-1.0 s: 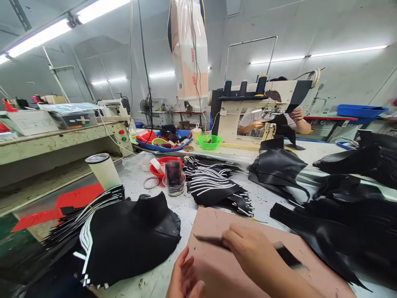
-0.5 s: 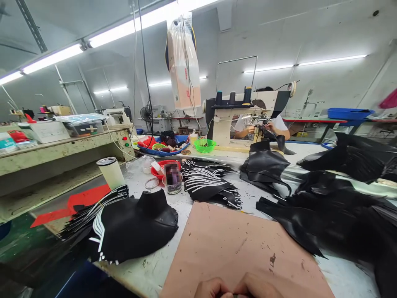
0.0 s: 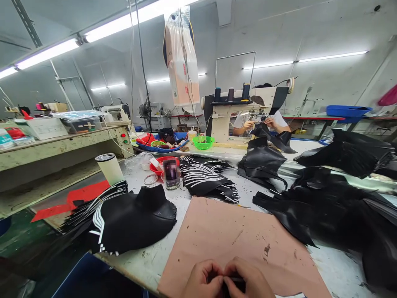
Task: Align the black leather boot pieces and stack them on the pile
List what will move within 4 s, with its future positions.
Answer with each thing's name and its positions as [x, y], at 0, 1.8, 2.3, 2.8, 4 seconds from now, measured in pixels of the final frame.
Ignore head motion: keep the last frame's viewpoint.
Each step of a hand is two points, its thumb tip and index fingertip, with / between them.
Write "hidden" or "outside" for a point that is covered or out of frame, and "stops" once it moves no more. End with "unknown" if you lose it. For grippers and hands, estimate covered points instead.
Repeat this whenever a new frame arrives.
flat curved black leather strip: [239, 290] [250, 278] [246, 279] [243, 280] [238, 287]
flared black leather heel piece: hidden hidden hidden [246, 230] [250, 268]
left hand: [227, 277]/[222, 279] [218, 254]/[211, 261] unknown

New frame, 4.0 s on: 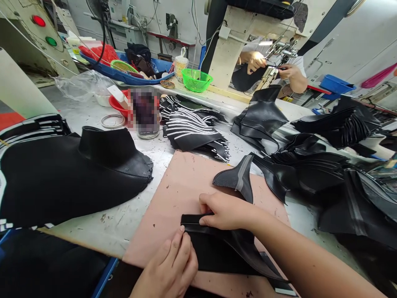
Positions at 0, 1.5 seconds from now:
flat curved black leather strip: [220, 255] [238, 257]
flared black leather heel piece: [239, 238] [232, 221]
left hand: outside/[194, 250] outside/[225, 234]
right hand: [203, 222]/[204, 213] [252, 228]/[245, 204]

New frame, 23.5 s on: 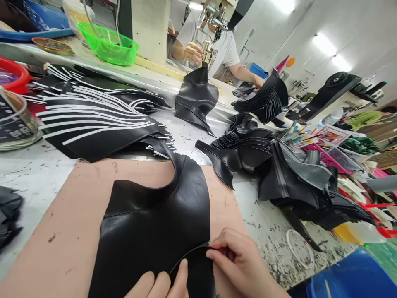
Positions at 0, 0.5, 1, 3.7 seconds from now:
flared black leather heel piece: [197, 272] [205, 264] [208, 268] [153, 249]
large black leather boot upper: [158, 228] [158, 221] [154, 225] [140, 192]
right hand: [210, 248]/[212, 253] [218, 243]/[216, 250] [213, 230]/[220, 221] outside

